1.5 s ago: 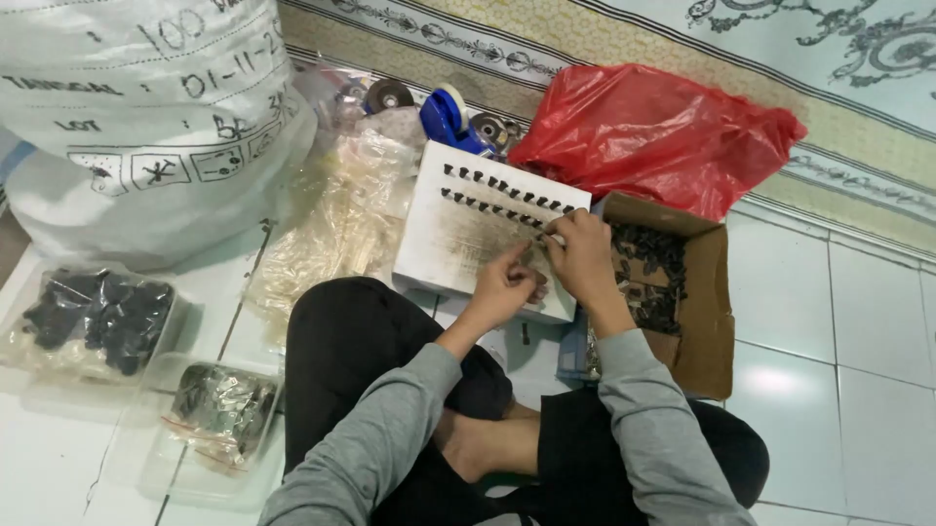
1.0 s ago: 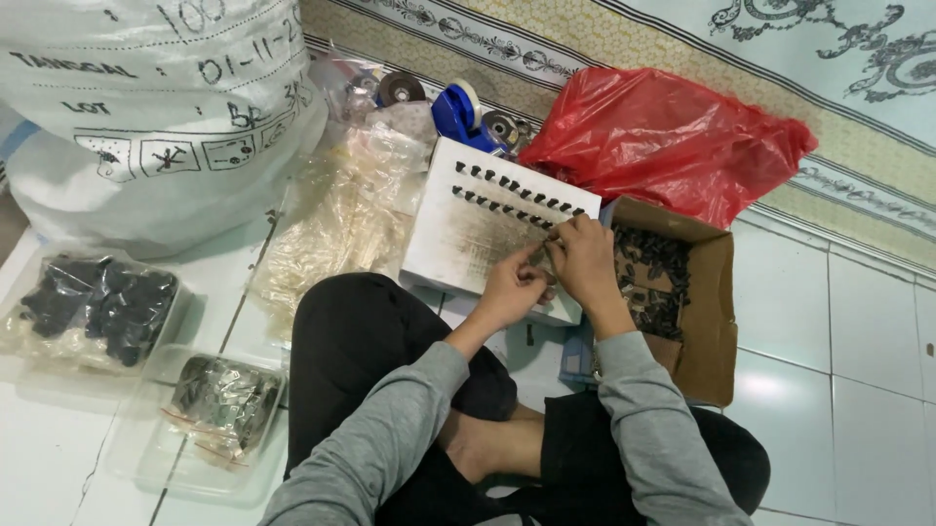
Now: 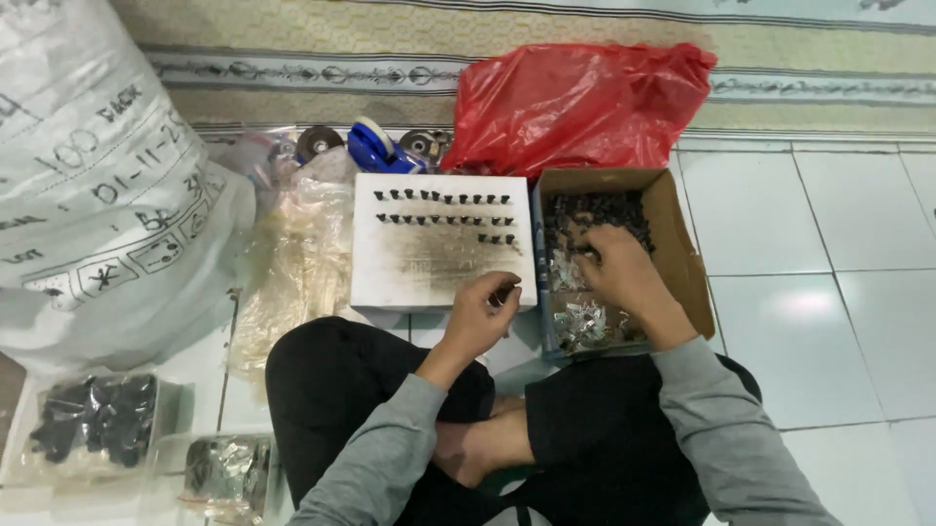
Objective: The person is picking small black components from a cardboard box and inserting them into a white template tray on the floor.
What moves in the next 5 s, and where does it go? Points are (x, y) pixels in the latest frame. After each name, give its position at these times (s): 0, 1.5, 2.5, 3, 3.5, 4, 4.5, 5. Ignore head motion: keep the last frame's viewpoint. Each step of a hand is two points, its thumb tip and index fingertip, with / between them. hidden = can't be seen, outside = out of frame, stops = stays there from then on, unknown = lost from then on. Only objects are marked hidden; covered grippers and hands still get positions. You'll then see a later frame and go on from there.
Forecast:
small black component: hidden hidden hidden (472, 299) (495, 297) (500, 301) (499, 291) (482, 237)
left hand: (520, 289)/(522, 279) (629, 239)/(623, 237) (628, 268)/(626, 270) (482, 306)/(483, 300) (493, 306)/(494, 295) (498, 304)/(500, 295) (494, 302)/(493, 285) (461, 289)/(445, 257)
right hand: (579, 259)/(586, 255) (626, 243)/(627, 253) (635, 254)/(630, 258) (603, 265)/(600, 264) (513, 297)/(511, 298) (501, 302)/(500, 304) (505, 298)/(503, 291) (470, 247)/(469, 240)

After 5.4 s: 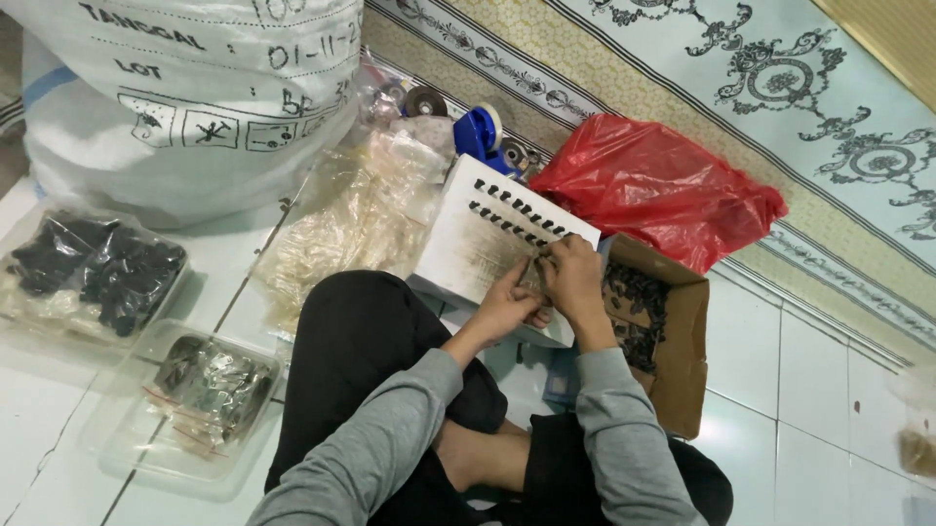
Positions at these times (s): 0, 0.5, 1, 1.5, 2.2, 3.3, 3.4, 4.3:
small black component: (538, 256) (536, 257) (560, 261) (539, 260) stops
left hand: (540, 300)/(526, 263) (539, 299)/(527, 262) (544, 308)/(536, 267) (553, 339)/(541, 349) (648, 315)/(652, 310) (665, 328)/(660, 326) (650, 319)/(641, 321) (583, 334)/(579, 322)
right hand: (544, 261)/(546, 256) (542, 264)/(545, 259) (560, 273)/(560, 262) (659, 367)/(662, 359) (668, 348)/(660, 341) (657, 335)/(645, 328) (657, 339)/(646, 330) (669, 340)/(660, 337)

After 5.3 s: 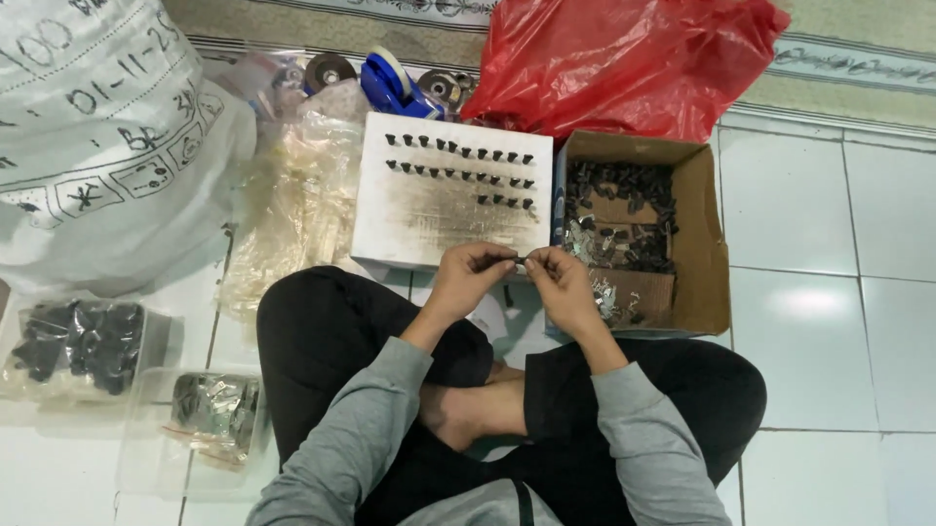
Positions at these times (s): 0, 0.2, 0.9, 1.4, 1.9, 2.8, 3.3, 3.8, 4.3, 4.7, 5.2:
small black component: (519, 260) (519, 263) (520, 257) (518, 247) (478, 195) stops
left hand: (515, 262)/(515, 250) (514, 266)/(518, 253) (516, 265)/(517, 252) (508, 257)/(511, 244) (459, 243)/(442, 199) (469, 241)/(452, 203) (493, 245)/(488, 260) (575, 301)/(580, 299) (625, 240)/(621, 239) (634, 242)/(632, 241) (660, 242)/(658, 241)
right hand: (528, 262)/(524, 263) (526, 264)/(522, 266) (523, 259)/(524, 258) (518, 254)/(519, 247) (475, 196)/(474, 190) (476, 204)/(473, 193) (573, 226)/(572, 212) (655, 274)/(659, 264) (682, 267)/(672, 268) (665, 248)/(657, 261) (693, 247)/(689, 249)

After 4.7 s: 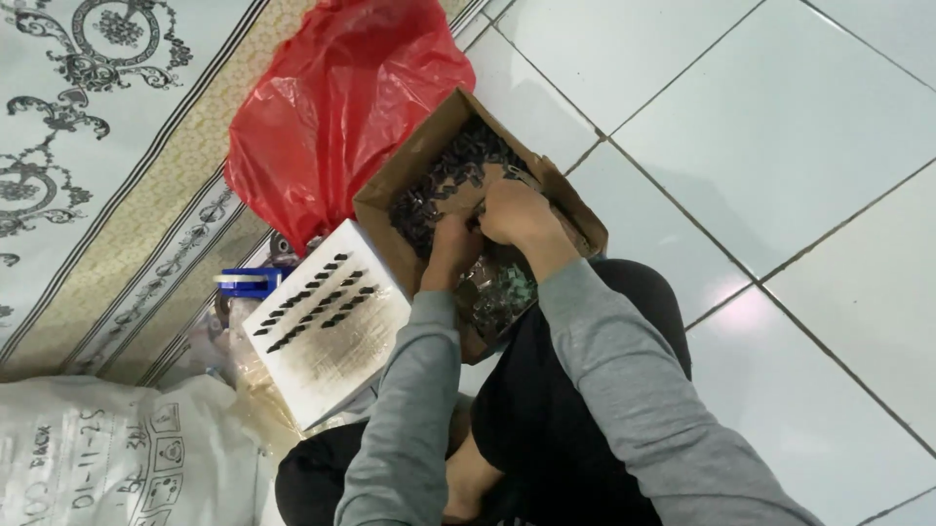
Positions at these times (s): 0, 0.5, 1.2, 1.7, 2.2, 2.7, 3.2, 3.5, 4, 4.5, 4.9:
small black component: hidden hidden hidden hidden (436, 289) (360, 349) (372, 337) (373, 343) (372, 344) (354, 343) (319, 330)
left hand: (476, 225)/(480, 220) (468, 226)/(471, 222) (450, 224)/(451, 229) (481, 243)/(483, 243) (433, 314)/(435, 299) (329, 382)/(334, 367) (327, 375)/(331, 363) (333, 377)/(334, 366) (331, 379)/(334, 371) (318, 377)/(326, 365) (280, 408)/(269, 382)
right hand: (490, 215)/(499, 228) (471, 222)/(486, 214) (455, 215)/(459, 211) (491, 218)/(496, 217) (458, 235)/(470, 221) (377, 323)/(384, 316) (350, 358)/(354, 356) (344, 367)/(347, 363) (343, 369)/(347, 367) (318, 385)/(320, 379) (291, 356)/(285, 353)

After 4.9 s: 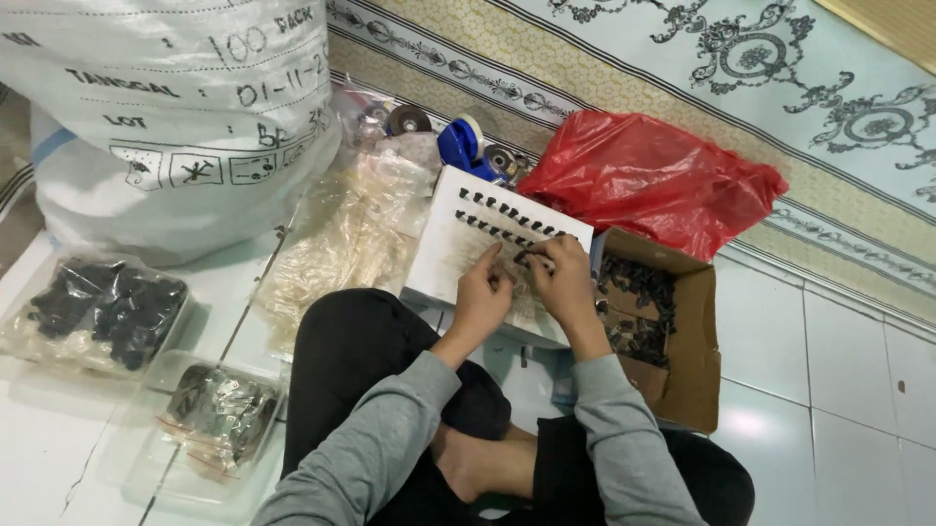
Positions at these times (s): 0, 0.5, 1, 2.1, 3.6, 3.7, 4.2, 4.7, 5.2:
small black component: hidden hidden hidden hidden hidden hidden (589, 324) (541, 307) (546, 302)
left hand: (503, 278)/(499, 248) (508, 283)/(502, 250) (515, 279)/(506, 251) (657, 346)/(656, 340) (639, 323)/(634, 327) (658, 321)/(649, 319) (568, 320)/(564, 311) (534, 304)/(534, 298) (536, 300)/(538, 293)
right hand: (529, 256)/(532, 251) (518, 257)/(520, 254) (522, 262)/(525, 253) (660, 340)/(658, 341) (658, 328)/(649, 332) (661, 320)/(650, 324) (689, 323)/(690, 316) (570, 315)/(571, 307) (547, 308)/(551, 300)

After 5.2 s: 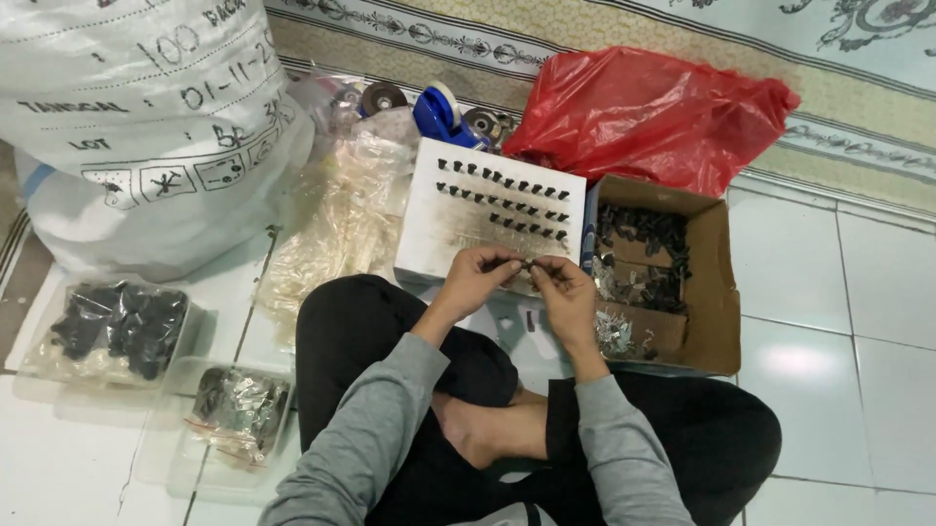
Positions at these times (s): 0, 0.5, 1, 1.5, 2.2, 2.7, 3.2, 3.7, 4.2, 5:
small black component: (525, 264) (521, 271) (527, 269) (518, 254) (484, 210) (485, 216) (498, 222) (483, 215) stops
left hand: (519, 263)/(521, 256) (525, 270)/(525, 265) (526, 273)/(527, 266) (514, 254)/(518, 246) (470, 248)/(463, 213) (474, 249)/(470, 217) (487, 239)/(485, 232) (536, 282)/(533, 288) (624, 289)/(628, 278) (685, 259)/(678, 255)
right hand: (532, 270)/(536, 261) (531, 274)/(531, 268) (529, 276)/(532, 271) (520, 260)/(522, 256) (482, 217)/(482, 212) (482, 223)/(481, 211) (496, 228)/(498, 216) (627, 310)/(629, 302) (664, 279)/(660, 273) (687, 260)/(678, 273)

